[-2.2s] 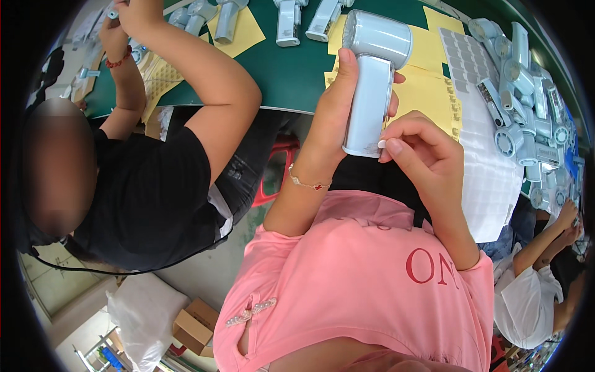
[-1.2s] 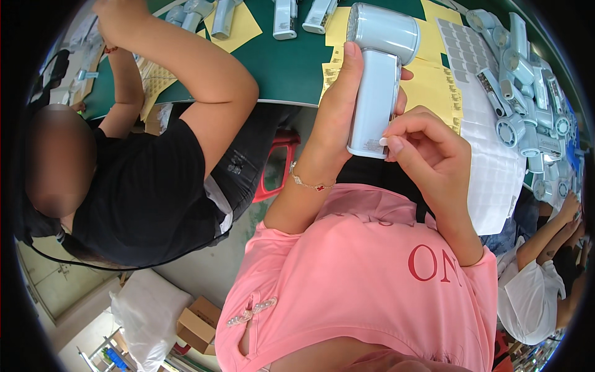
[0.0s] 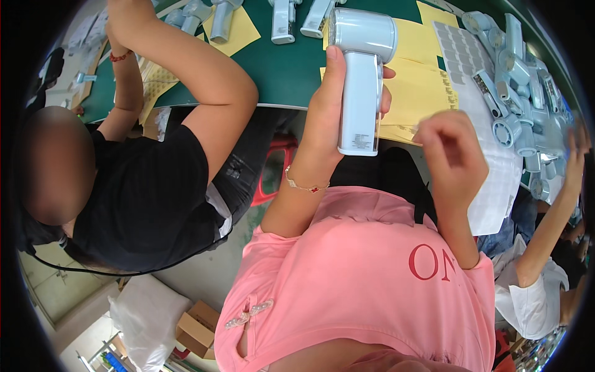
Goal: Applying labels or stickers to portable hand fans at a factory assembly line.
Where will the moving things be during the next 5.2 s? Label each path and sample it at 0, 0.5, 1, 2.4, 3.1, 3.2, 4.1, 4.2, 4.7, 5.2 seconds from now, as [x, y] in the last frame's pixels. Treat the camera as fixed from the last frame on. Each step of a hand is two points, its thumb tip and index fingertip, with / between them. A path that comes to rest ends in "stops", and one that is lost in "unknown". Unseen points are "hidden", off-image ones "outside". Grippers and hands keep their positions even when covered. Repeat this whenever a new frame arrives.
light blue handheld fan: [362, 78] [317, 32] outside [340, 33] stops
light blue handheld fan: hidden [453, 71] [453, 71] [404, 60] [347, 70] [354, 77] [355, 69] [375, 75] [390, 87] [394, 91]
small white applicator tab: [415, 133] [442, 124] [456, 154] hidden [377, 97] [379, 102] [401, 140] [398, 143] [392, 152] [390, 153]
left hand: [330, 47]/[392, 78] [328, 20]/[324, 36] [334, 7]/[299, 9] [409, 89]/[397, 59] [362, 66]/[350, 68] [367, 71]/[351, 72] [345, 47]/[378, 66] [340, 45]/[397, 68] [372, 57]/[419, 84] [373, 62]/[421, 93]
right hand: [417, 133]/[422, 128] [446, 123]/[443, 118] [461, 156]/[460, 152] [460, 70]/[465, 57] [383, 96]/[382, 94] [382, 103]/[382, 100] [407, 139]/[403, 133] [405, 142]/[402, 133] [401, 150]/[396, 144] [398, 154]/[395, 143]

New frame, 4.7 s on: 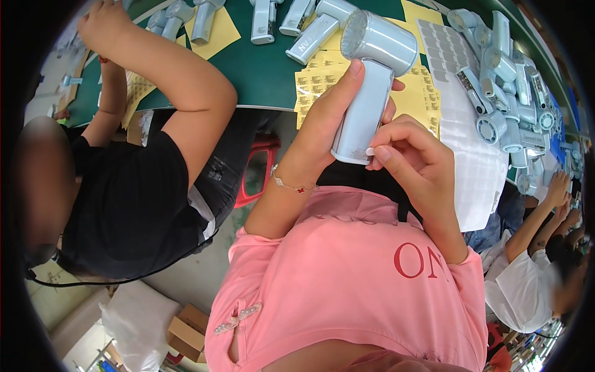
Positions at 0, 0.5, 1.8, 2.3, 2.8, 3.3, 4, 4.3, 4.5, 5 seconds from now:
light blue handheld fan: [371, 86] [374, 89] [361, 85] [359, 82] [352, 81] [328, 79] [339, 79] [299, 66] [273, 73] [308, 98]
small white applicator tab: [370, 152] [368, 153] [399, 141] hidden hidden hidden hidden hidden hidden hidden
left hand: [348, 55]/[399, 82] [350, 60]/[401, 91] [342, 58]/[390, 85] [342, 55]/[389, 81] [337, 56]/[384, 72] [312, 75]/[370, 62] [338, 82]/[376, 72] [304, 68]/[339, 60] [266, 73]/[304, 58] [306, 98]/[343, 89]
right hand: [379, 149]/[374, 143] [376, 153]/[373, 142] [405, 150]/[406, 132] [394, 154]/[398, 141] [379, 149]/[385, 137] [383, 155]/[389, 147] [387, 156]/[395, 147] [378, 181]/[380, 177] [394, 167]/[388, 167] [422, 143]/[419, 140]

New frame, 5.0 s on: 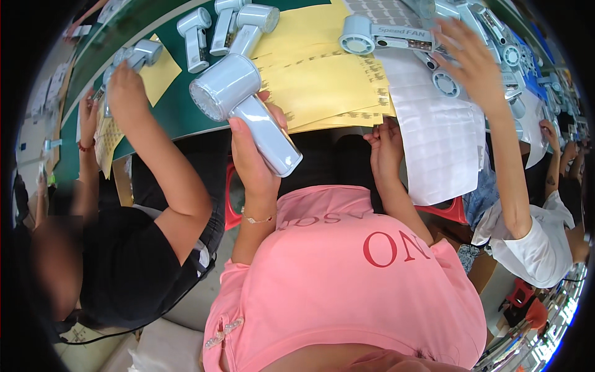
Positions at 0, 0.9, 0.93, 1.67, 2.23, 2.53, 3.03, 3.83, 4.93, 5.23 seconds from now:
light blue handheld fan: [248, 112] [264, 93] [264, 93] [266, 91] [265, 84] [271, 85] [274, 86] [273, 87] [279, 89] [269, 95]
small white applicator tab: hidden hidden hidden [324, 132] [301, 145] [297, 147] [297, 148] [294, 148] [304, 145] [333, 139]
left hand: [226, 117]/[268, 94] [270, 85]/[274, 97] [271, 86]/[274, 98] [274, 90]/[277, 89] [232, 69]/[301, 70] [235, 68]/[307, 70] [236, 71]/[312, 71] [237, 72]/[308, 70] [245, 74]/[314, 75] [235, 81]/[304, 80]
right hand: [384, 120]/[381, 117] [300, 114]/[301, 110] [300, 115]/[301, 110] [330, 132]/[328, 126] [310, 139]/[305, 133] [305, 142]/[300, 131] [306, 145]/[302, 132] [302, 146]/[298, 133] [311, 142]/[311, 134] [338, 119]/[336, 117]

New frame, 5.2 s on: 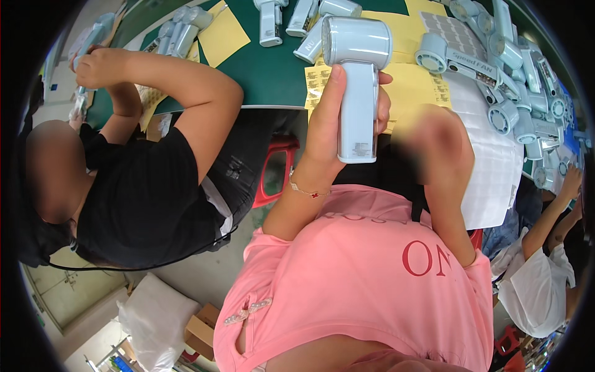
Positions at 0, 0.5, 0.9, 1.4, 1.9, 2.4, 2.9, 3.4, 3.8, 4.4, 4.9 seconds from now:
light blue handheld fan: [358, 86] [333, 69] [265, 33] [292, 15] [286, 33] stops
light blue handheld fan: [455, 60] [455, 60] [455, 60] [455, 60] [459, 60] [481, 101] [487, 138] [487, 171] [492, 171] [483, 266] [528, 153]
yellow sticker sheet: [398, 95] [398, 95] [398, 95] [398, 95] [398, 95] [346, 138] [312, 143] [312, 128] stops
small white applicator tab: [403, 144] [437, 148] [457, 152] [461, 156] [466, 179] [509, 104] hidden hidden hidden hidden hidden
left hand: [329, 62]/[391, 83] [313, 50]/[359, 64] [292, 40]/[258, 42] [313, 25]/[272, 20] [434, 69]/[445, 42] [443, 100]/[463, 72] [322, 149]/[308, 134] [321, 154]/[324, 157] [334, 157]/[333, 159] [398, 151]/[393, 135] [415, 142]/[415, 136]
right hand: [415, 127]/[412, 125] [455, 135]/[450, 133] [462, 152]/[463, 150] [465, 157]/[468, 155] [470, 179]/[474, 178] [519, 111]/[519, 108] [551, 131]/[547, 121] [552, 171]/[552, 165] [559, 179]/[560, 166] [535, 298]/[548, 292] unknown

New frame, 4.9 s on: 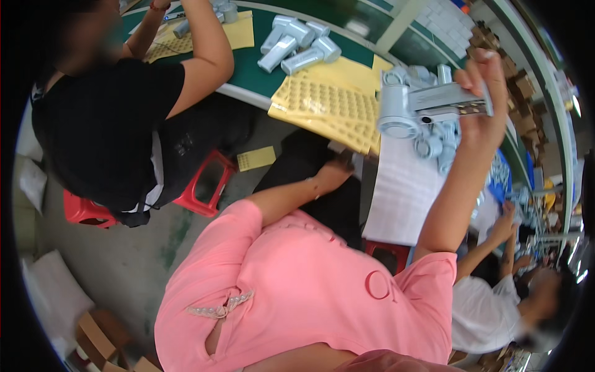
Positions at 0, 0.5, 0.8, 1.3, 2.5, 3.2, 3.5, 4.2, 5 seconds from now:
light blue handheld fan: [430, 105] [347, 89] [358, 98] [347, 94] [341, 85] [462, 136] [448, 160] [305, 87] [295, 72]
yellow sticker sheet: [256, 158] [256, 158] [256, 158] hidden [265, 157] [355, 96] [348, 104] stops
left hand: [347, 174]/[347, 169] [323, 194]/[332, 185] [262, 154]/[264, 151] [243, 146]/[241, 144] [249, 181]/[250, 170] [323, 106]/[348, 85] [328, 130]/[339, 92] [299, 103]/[339, 129] [281, 65]/[316, 79]
right hand: [497, 65]/[483, 55] [362, 40]/[359, 41] [363, 48]/[361, 49] [365, 56]/[364, 54] [357, 44]/[352, 46] [512, 105]/[508, 100] [510, 135]/[505, 131] [297, 120]/[288, 117] [364, 106]/[364, 105]

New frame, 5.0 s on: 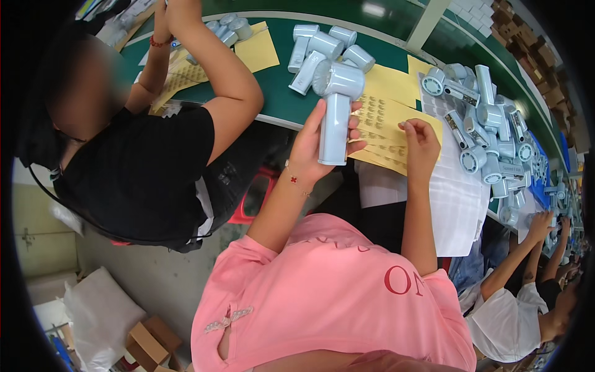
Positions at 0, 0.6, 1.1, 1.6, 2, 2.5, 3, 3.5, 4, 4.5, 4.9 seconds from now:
light blue handheld fan: [337, 108] [371, 107] [381, 106] [380, 109] [380, 108] [378, 113] [382, 117] [380, 116] [378, 116] [377, 117] [373, 119]
left hand: [319, 97]/[358, 107] [374, 123]/[354, 110] [389, 117]/[368, 117] [385, 116]/[367, 122] [387, 116]/[368, 122] [361, 87]/[400, 113] [366, 90]/[403, 114] unknown
right hand: [408, 125]/[408, 123] [394, 128]/[395, 126] [392, 131]/[392, 131] [386, 133]/[388, 131] [404, 159]/[405, 156] [396, 161]/[393, 155] [390, 161]/[388, 155] [387, 162]/[386, 155] [385, 161]/[384, 154] stops

